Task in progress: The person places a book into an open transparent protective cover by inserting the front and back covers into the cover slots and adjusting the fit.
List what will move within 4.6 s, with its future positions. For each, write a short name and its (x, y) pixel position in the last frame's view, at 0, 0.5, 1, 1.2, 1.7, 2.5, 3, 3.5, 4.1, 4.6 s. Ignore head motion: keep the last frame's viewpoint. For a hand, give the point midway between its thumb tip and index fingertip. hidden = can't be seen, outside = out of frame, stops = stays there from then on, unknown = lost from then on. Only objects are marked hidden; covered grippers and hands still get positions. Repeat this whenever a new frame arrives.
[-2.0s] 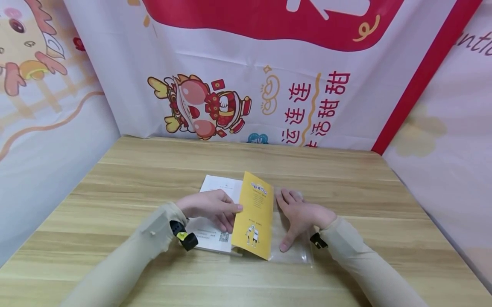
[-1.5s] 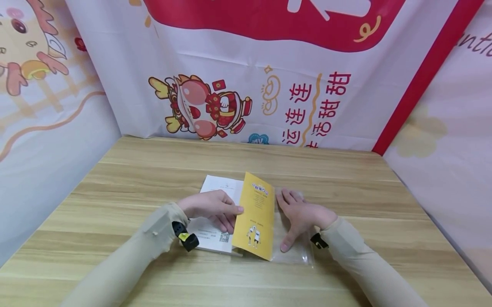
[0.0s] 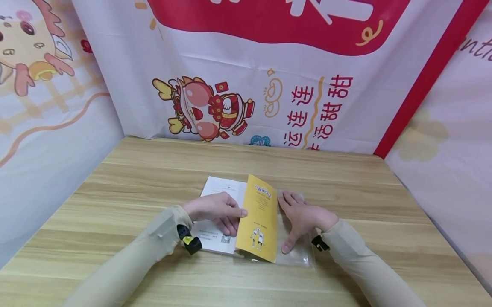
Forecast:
left hand: (241, 219) (242, 219) (242, 220) (242, 220) (242, 226) (243, 228) (244, 228) (244, 228) (245, 227) (245, 219)

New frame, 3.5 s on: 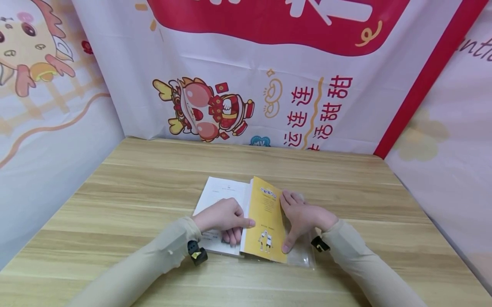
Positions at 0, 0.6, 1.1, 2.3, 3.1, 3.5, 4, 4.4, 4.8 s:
left hand: (245, 228) (245, 227) (246, 219) (248, 221) (251, 222) (251, 221) (250, 222) (250, 222) (250, 217)

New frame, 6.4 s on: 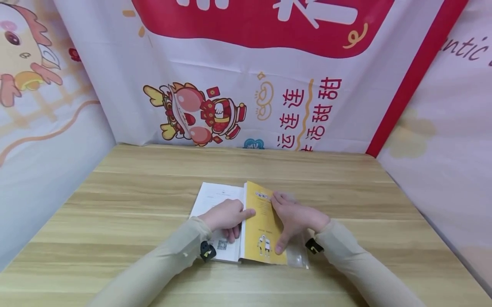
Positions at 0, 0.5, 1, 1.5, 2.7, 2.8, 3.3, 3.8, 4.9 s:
left hand: (246, 220) (245, 217) (245, 209) (246, 210) (250, 209) (250, 209) (246, 223) stops

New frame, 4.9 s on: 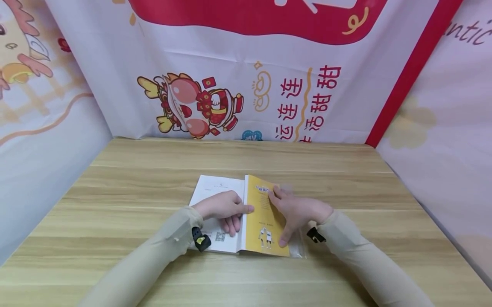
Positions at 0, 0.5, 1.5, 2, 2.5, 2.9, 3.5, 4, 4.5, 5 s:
left hand: (245, 215) (245, 216) (247, 216) (247, 216) (243, 213) (242, 210) (243, 210) (244, 211) (241, 199) (241, 199)

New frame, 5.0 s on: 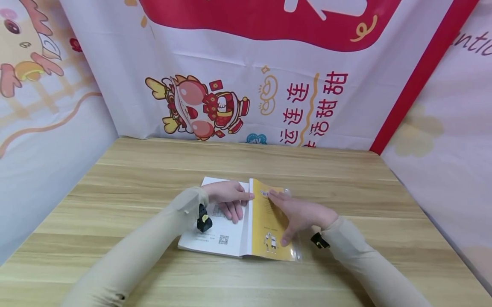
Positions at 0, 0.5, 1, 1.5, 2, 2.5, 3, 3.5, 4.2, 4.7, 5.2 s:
left hand: (245, 201) (245, 201) (245, 202) (247, 202) (248, 203) (249, 205) (248, 206) (249, 207) (246, 216) stops

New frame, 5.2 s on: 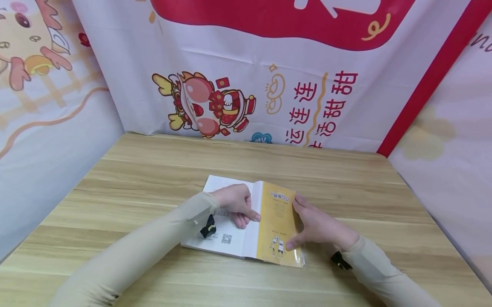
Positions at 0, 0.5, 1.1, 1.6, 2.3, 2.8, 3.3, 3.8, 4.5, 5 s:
left hand: (250, 217) (250, 218) (251, 223) stops
right hand: (286, 221) (285, 221) (284, 220) (285, 220) (282, 220) (283, 220) (282, 220) (282, 218) (302, 191) (302, 191)

